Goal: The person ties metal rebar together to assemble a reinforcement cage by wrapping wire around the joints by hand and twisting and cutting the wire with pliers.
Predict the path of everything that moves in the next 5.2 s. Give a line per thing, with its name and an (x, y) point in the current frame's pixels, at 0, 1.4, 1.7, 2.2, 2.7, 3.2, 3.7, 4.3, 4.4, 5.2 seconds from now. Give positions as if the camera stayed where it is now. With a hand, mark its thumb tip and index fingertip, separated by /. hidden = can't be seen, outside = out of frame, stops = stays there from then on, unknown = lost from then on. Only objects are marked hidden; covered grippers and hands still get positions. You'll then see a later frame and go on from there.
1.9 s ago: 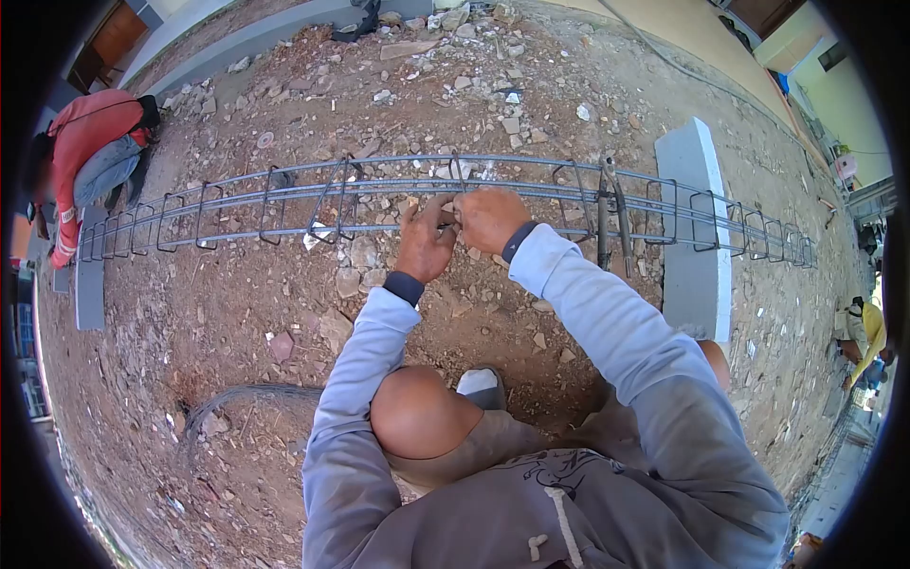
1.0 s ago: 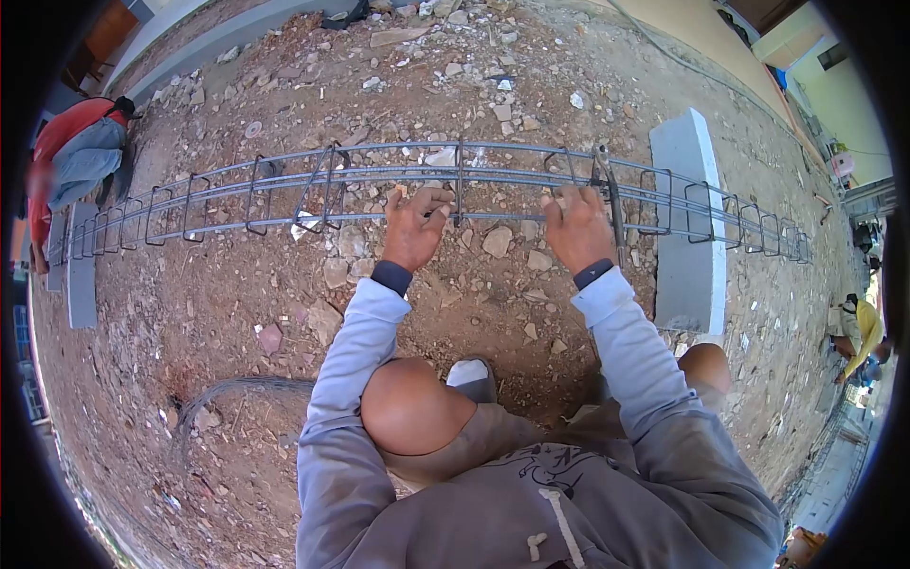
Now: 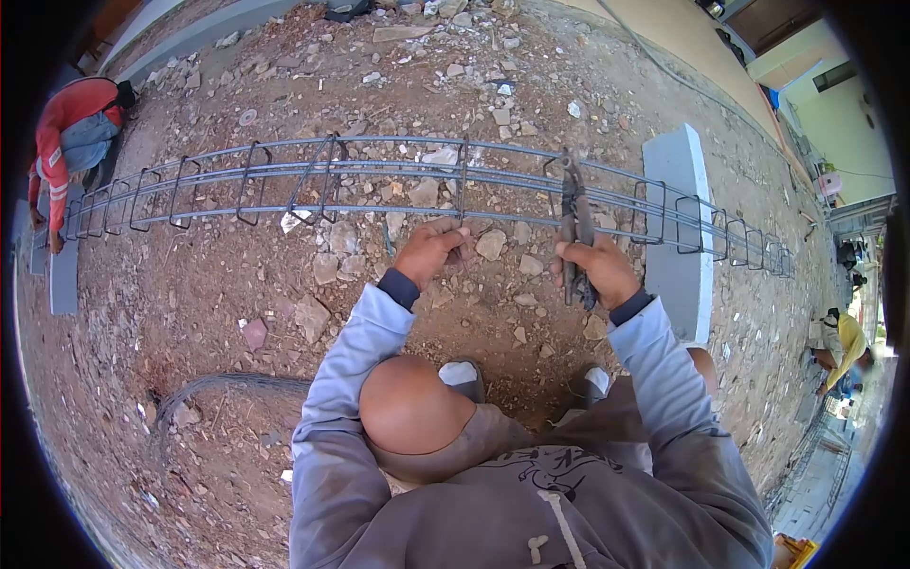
metal pliers: (574, 220) (490, 238) (487, 272) (503, 295) (512, 284) (493, 296) (498, 302) (491, 300) (491, 304) (508, 290)
left hand: (466, 230)/(474, 234) (457, 229)/(470, 233) (436, 245)/(434, 225) (487, 287)/(522, 268) (496, 279)/(516, 270) (486, 300)/(523, 276) (477, 289)/(483, 289) (462, 300)/(500, 291) (464, 299)/(488, 294) (475, 287)/(507, 253)
right hand: (564, 251)/(557, 244) (533, 267)/(545, 265) (499, 299)/(501, 315) (505, 293)/(510, 315) (522, 321)/(538, 304) (503, 311)/(484, 327) (482, 330)/(489, 338) (481, 327)/(465, 341) (488, 321)/(467, 333) (509, 309)/(491, 332)

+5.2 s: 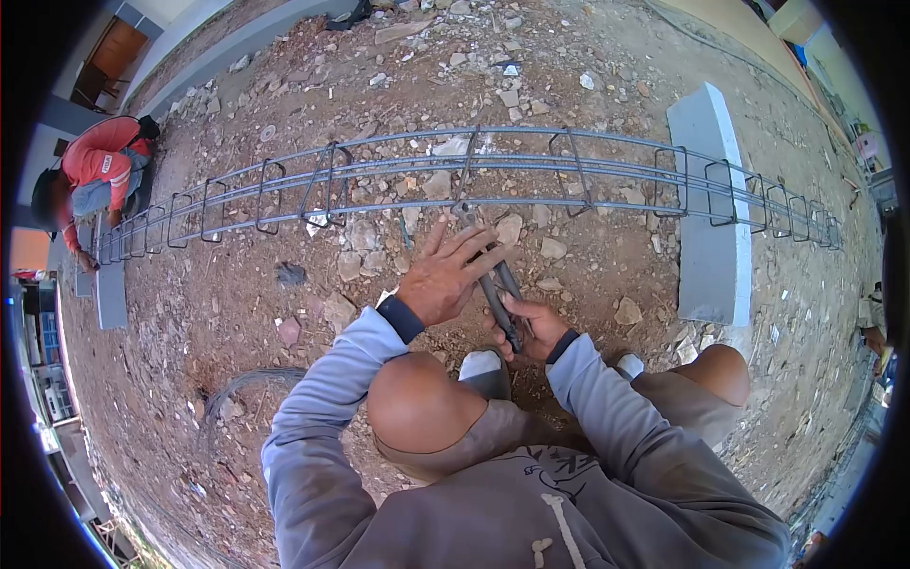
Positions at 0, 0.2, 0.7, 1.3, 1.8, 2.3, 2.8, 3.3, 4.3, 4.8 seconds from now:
metal pliers: (492, 277) (491, 270) (482, 263) (478, 264) (477, 267) (478, 265) (478, 270) stops
left hand: (472, 276)/(498, 239) (425, 235)/(415, 212) (474, 238)/(482, 246) (458, 234)/(459, 250) (453, 232)/(447, 249) (451, 232)/(446, 249) (446, 230)/(442, 246) (471, 237)/(461, 252) (303, 171)/(290, 172) (322, 180)/(313, 177)
right hand: (509, 297)/(492, 321) (508, 295)/(493, 314) (483, 317)/(508, 287) (476, 308)/(482, 300) (472, 305)/(464, 286) (473, 300)/(482, 288) (465, 294)/(471, 305) (476, 291)/(477, 311) (470, 222)/(458, 235) (439, 249)/(438, 255)

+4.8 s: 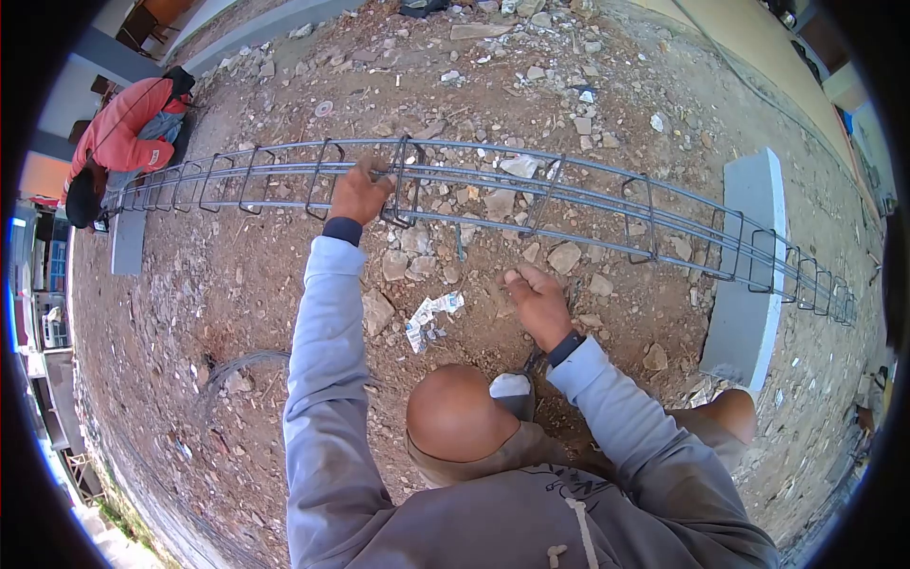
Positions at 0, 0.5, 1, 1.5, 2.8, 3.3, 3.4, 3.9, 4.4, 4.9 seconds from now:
rectangular steel stirrup: (401, 181) (405, 173) (429, 182) (443, 179) (416, 178) stops
pair of rectangular steel stirrups: (387, 176) (387, 180) (390, 178) (381, 174) (359, 178) stops
thin tie wire: hidden hidden hidden hidden (429, 272) (432, 261) (429, 261) (421, 235) (412, 224) (413, 220)
left hand: (391, 175)/(380, 170) (391, 174)/(389, 174) (385, 171)/(381, 170) (375, 163)/(381, 165) (341, 170)/(335, 165) (426, 237)/(426, 241) (425, 235)/(427, 241) (398, 222)/(395, 213) (403, 217)/(402, 198) (409, 207)/(407, 201)
right hand: (510, 276)/(505, 281) (400, 190)/(415, 194) (415, 212)/(427, 213) (446, 211)/(449, 209) (431, 263)/(449, 286) (424, 282)/(438, 292) (430, 281)/(439, 285) (441, 240)/(433, 242) (420, 220)/(412, 219) (414, 226)/(416, 226)

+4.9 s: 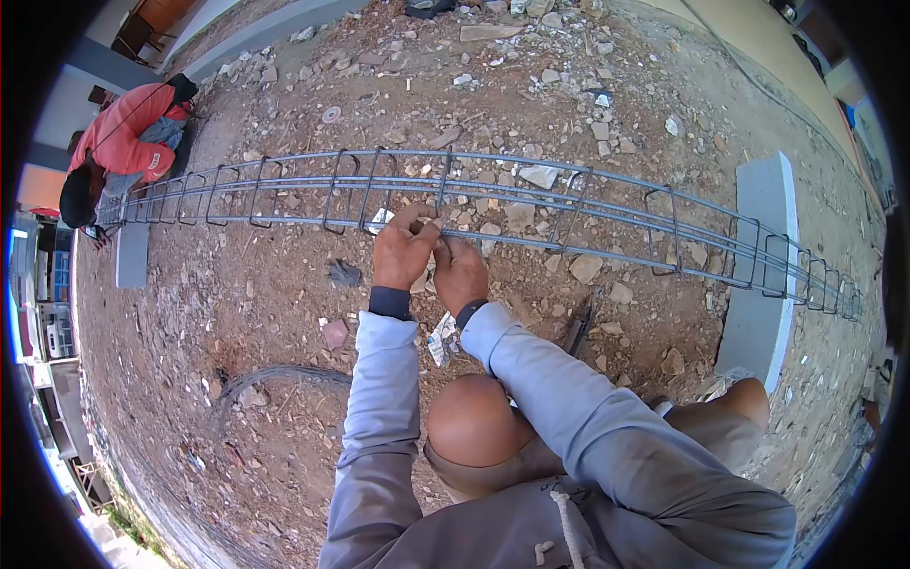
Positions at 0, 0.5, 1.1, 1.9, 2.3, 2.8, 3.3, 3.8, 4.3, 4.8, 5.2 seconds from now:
thin tie wire: (439, 236) (439, 238) (431, 239) (434, 233) (429, 233) (429, 234) (428, 234) (428, 234) (441, 258) (431, 238) (435, 239)
left hand: (435, 223)/(432, 217) (432, 226)/(424, 222) (423, 244)/(428, 235) (426, 237)/(428, 236) (416, 220)/(427, 222) (421, 215)/(430, 218) (416, 216)/(426, 219) (418, 222)/(427, 222) (427, 236)/(437, 241) stops
right hand: (440, 242)/(441, 242) (435, 253)/(443, 255) (432, 241)/(445, 253) (437, 235)/(454, 235) (434, 237)/(449, 242) (435, 235)/(449, 244) (434, 235)/(448, 246) (435, 236)/(449, 247) (447, 278)/(449, 278) (436, 244)/(434, 237) (443, 232)/(445, 236)

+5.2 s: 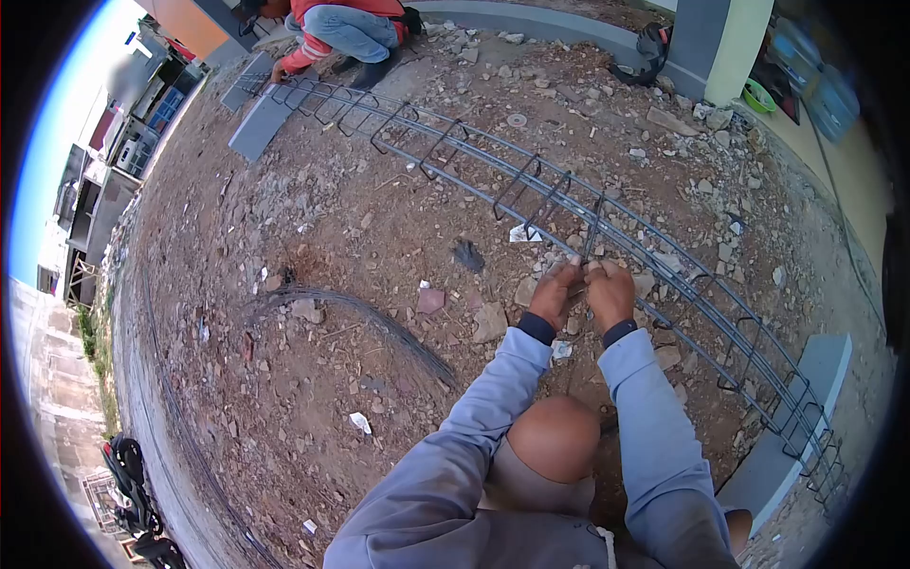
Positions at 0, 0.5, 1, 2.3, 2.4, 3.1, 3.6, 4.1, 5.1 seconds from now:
metal pliers: (630, 409) (630, 409) (630, 409) (645, 426) (649, 429) (594, 333) (597, 328) (584, 339) (568, 348)
thin tie wire: (583, 267) (587, 276) (585, 298) (591, 279) (587, 281) (581, 272) (583, 269) stops
left hand: (573, 260)/(583, 265) (579, 260)/(595, 277) (566, 259)/(573, 259) (574, 265)/(595, 273) (572, 267)/(593, 275) (563, 260)/(596, 271) (567, 264)/(599, 278) (591, 279)/(602, 293) (594, 290)/(586, 312)
right hand: (594, 265)/(591, 270) (603, 275)/(587, 275) (593, 322)/(577, 340) (648, 412)/(645, 411) (647, 424)/(642, 419) (593, 340)/(587, 331) (599, 324)/(594, 332) (587, 326)/(575, 340) (552, 382)/(572, 376)

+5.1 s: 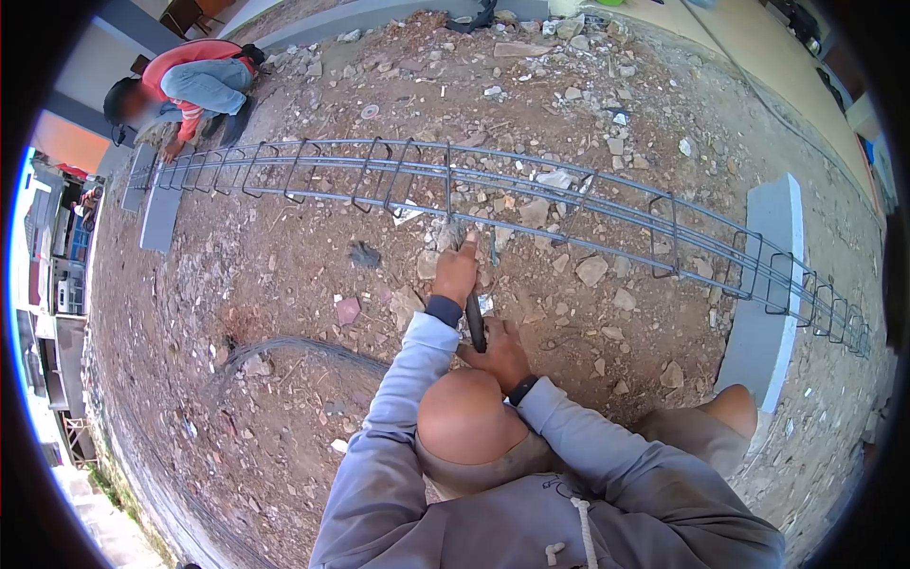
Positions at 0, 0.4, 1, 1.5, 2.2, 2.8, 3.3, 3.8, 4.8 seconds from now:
metal pliers: (471, 302) (471, 287) (470, 288) (471, 295) (463, 295) (469, 284) (468, 277) (469, 285) (456, 240)
left hand: (472, 237)/(474, 260) (468, 236)/(475, 252) (467, 239)/(468, 257) (472, 235)/(475, 260) (471, 241)/(473, 263) (459, 237)/(479, 253) (456, 240)/(476, 240) (468, 237)/(480, 253) (481, 240)/(459, 266)
right hand: (464, 341)/(487, 327) (471, 315)/(458, 332) (464, 321)/(456, 336) (464, 332)/(483, 314) (462, 323)/(459, 325) (461, 316)/(455, 326) (465, 310)/(474, 293) (475, 299)/(461, 319) (446, 312)/(447, 315)

